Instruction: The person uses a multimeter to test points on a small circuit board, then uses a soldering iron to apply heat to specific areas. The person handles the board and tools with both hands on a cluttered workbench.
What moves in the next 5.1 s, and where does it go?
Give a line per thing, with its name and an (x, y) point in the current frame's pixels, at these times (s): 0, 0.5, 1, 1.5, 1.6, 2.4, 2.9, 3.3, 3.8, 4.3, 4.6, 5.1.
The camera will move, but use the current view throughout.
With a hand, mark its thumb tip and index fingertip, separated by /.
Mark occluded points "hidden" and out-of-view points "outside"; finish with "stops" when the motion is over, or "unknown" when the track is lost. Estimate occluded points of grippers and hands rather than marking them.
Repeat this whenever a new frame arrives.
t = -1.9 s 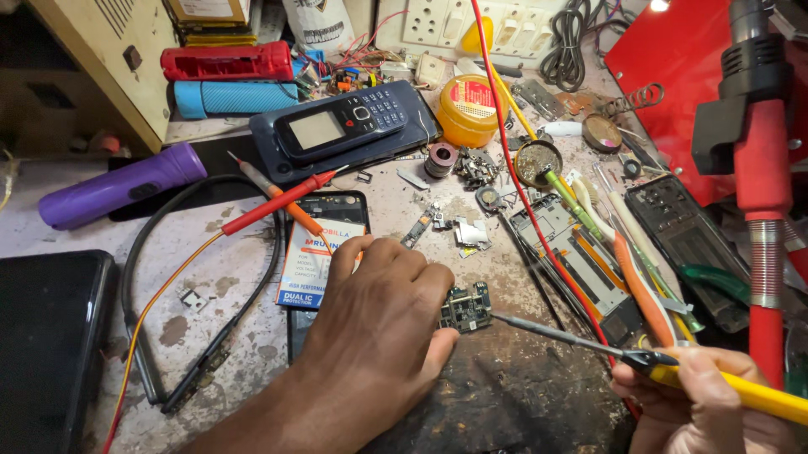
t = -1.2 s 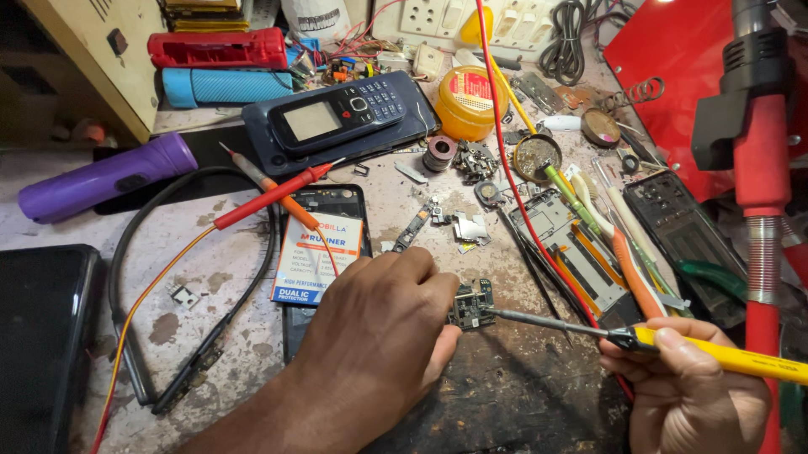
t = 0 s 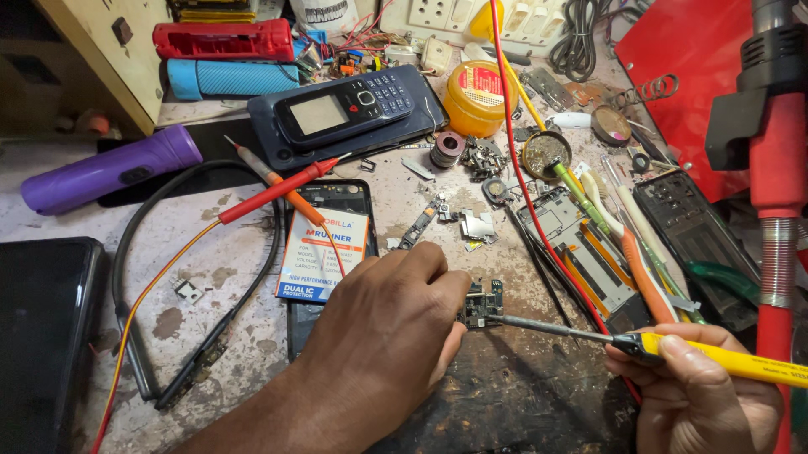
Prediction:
left hand: (459, 339)/(449, 304) (458, 336)/(449, 304) (458, 336)/(454, 298) (458, 334)/(453, 303) (457, 333)/(452, 301) (460, 329)/(453, 299) (460, 331)/(453, 303) (461, 329)/(454, 299) stops

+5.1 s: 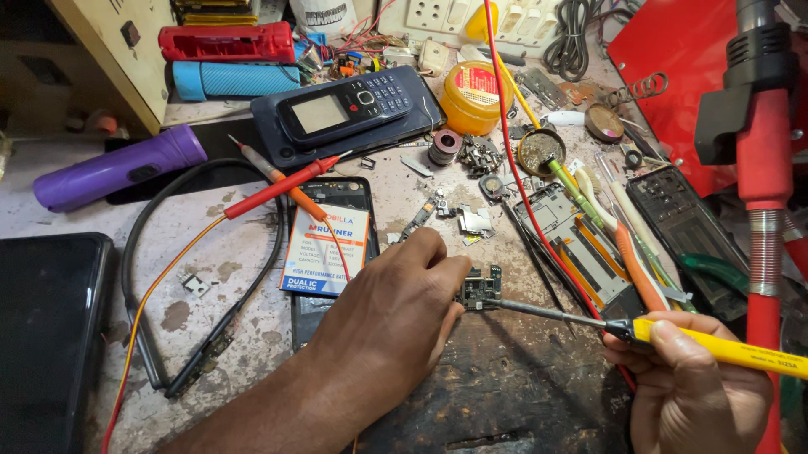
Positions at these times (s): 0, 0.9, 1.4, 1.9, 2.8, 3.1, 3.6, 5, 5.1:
yellow-handled soldering iron: (643, 330) (644, 330) (644, 330) (644, 330) (642, 329) (649, 326) hidden (511, 310) (524, 306)
left hand: (461, 315)/(456, 283) (461, 315)/(457, 284) (461, 315)/(456, 285) (462, 316)/(455, 285) (462, 315)/(456, 286) (462, 316)/(456, 286) (465, 320)/(452, 285) (548, 341)/(551, 352) (538, 329)/(545, 341)
right hand: (670, 328)/(656, 323) (670, 328)/(655, 324) (669, 328)/(656, 324) (671, 327)/(656, 324) (670, 327)/(655, 323) (681, 326)/(661, 324) (722, 377)/(731, 357) (548, 452)/(557, 421) (580, 443)/(585, 410)

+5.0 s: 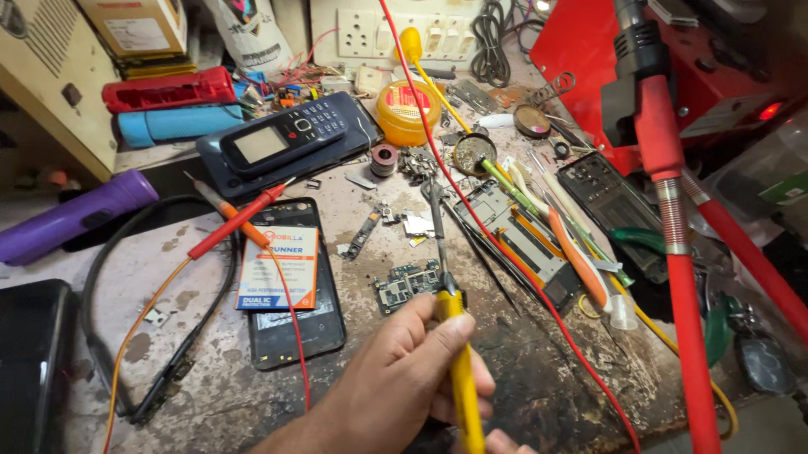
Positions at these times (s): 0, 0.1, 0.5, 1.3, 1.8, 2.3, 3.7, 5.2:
yellow-handled soldering iron: (451, 303) (441, 293) (430, 298) (426, 304) (432, 302) (430, 299) (430, 312) (433, 305)
small flat metal blade: (607, 265) (607, 265) (607, 267) (548, 179) (493, 168) (480, 177) (492, 183) (482, 190)
left hand: (461, 320)/(472, 331) (451, 311)/(465, 321) (433, 295)/(450, 335) (428, 301)/(442, 347) (435, 296)/(437, 348) (439, 298)/(439, 339) (455, 313)/(429, 358) (444, 305)/(429, 346)
right hand: (510, 433)/(515, 402) (533, 418)/(536, 387) (633, 283)/(636, 259) (570, 199)/(571, 183) (504, 166)/(504, 156) (500, 181)/(498, 172) (507, 179)/(510, 171) (501, 188)/(502, 180)

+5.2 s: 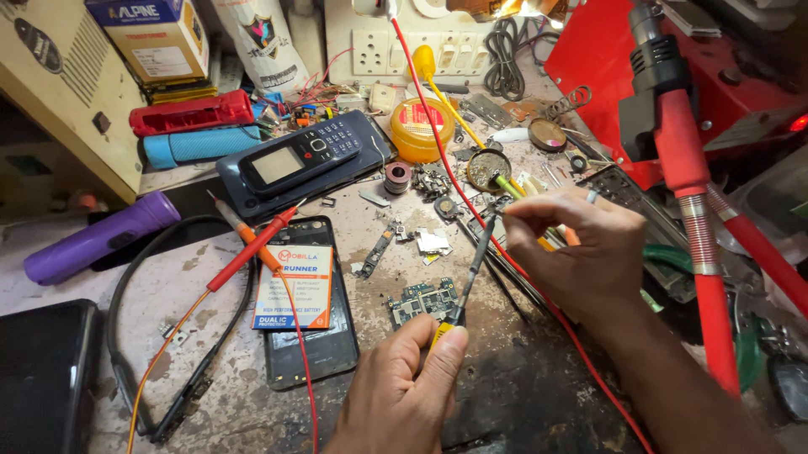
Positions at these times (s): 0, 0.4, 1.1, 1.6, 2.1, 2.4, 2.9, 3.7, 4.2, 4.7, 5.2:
small flat metal blade: (497, 209) (495, 211) (492, 210) (501, 203) (499, 209) (500, 210) (488, 217) (500, 205) (501, 208) (482, 221) (489, 212)
left hand: (457, 333)/(442, 374) (453, 329)/(443, 371) (469, 338)/(440, 363) (467, 344)/(441, 363) (480, 351)/(440, 352) (477, 350)/(431, 350) (476, 353)/(427, 348) (465, 333)/(430, 351) (458, 341)/(429, 352) (458, 346)/(429, 348) (451, 343)/(428, 347)
right hand: (515, 213)/(516, 206) (516, 216)/(515, 208) (511, 214)/(512, 206) (516, 210)/(517, 201) (515, 215)/(515, 207) (515, 215)/(514, 208) (508, 219)/(507, 211) (515, 211)/(516, 202) (514, 213)/(515, 205) (500, 225)/(500, 213) (505, 220)/(506, 209)

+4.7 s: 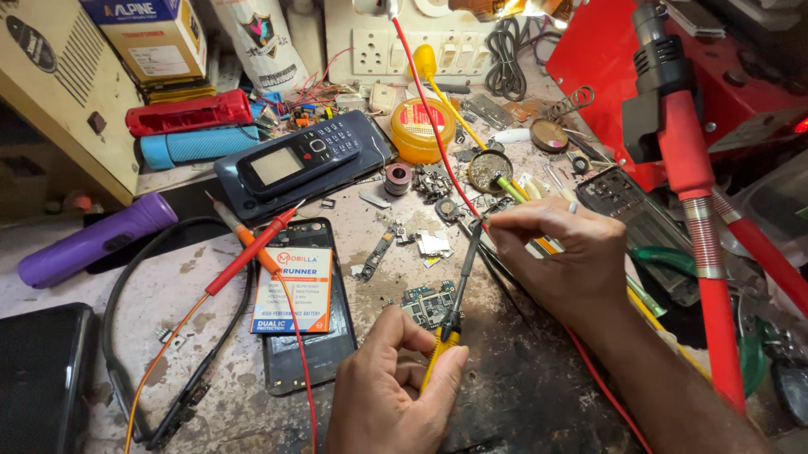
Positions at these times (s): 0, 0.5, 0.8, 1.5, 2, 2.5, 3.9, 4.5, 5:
small flat metal blade: (481, 223) (488, 214) (487, 220) (492, 213) (489, 218) (494, 220) (495, 209) (501, 205) (522, 184)
left hand: (457, 350)/(427, 352) (450, 347)/(426, 351) (449, 347)/(427, 351) (453, 348)/(422, 354) (461, 358)/(431, 355) (463, 352)/(428, 352) (468, 352)/(422, 347) (463, 343)/(423, 347) (424, 322)/(456, 361)
right hand: (500, 228)/(499, 215) (504, 221)/(505, 210) (504, 223)/(506, 214) (510, 217)/(509, 207) (509, 223)/(506, 212) (510, 224)/(508, 216) (512, 217)/(514, 207) (516, 218)/(518, 207) (530, 200)/(534, 182)

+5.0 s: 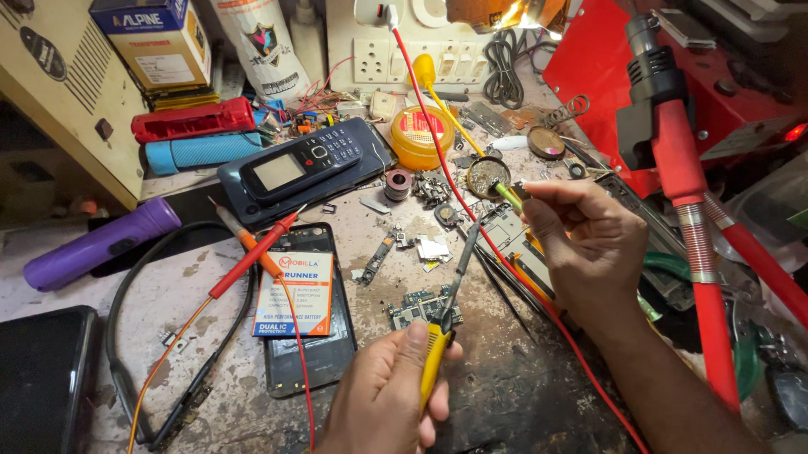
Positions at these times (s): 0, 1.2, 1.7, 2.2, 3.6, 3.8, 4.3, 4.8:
yellow-handled soldering iron: (438, 334) (444, 347) stops
small flat metal blade: (519, 190) (509, 208) (503, 217) (513, 209) stops
left hand: (424, 326)/(456, 364) (445, 334)/(445, 393) (440, 332)/(447, 395) (438, 329)/(444, 404) (448, 339)/(443, 361) (446, 338)/(444, 369) (440, 331)/(438, 368) (436, 331)/(442, 371)
right hand: (527, 206)/(530, 188) (525, 216)/(530, 211) (523, 218)/(524, 212) (533, 212)/(527, 204) (531, 221)/(525, 213) stops

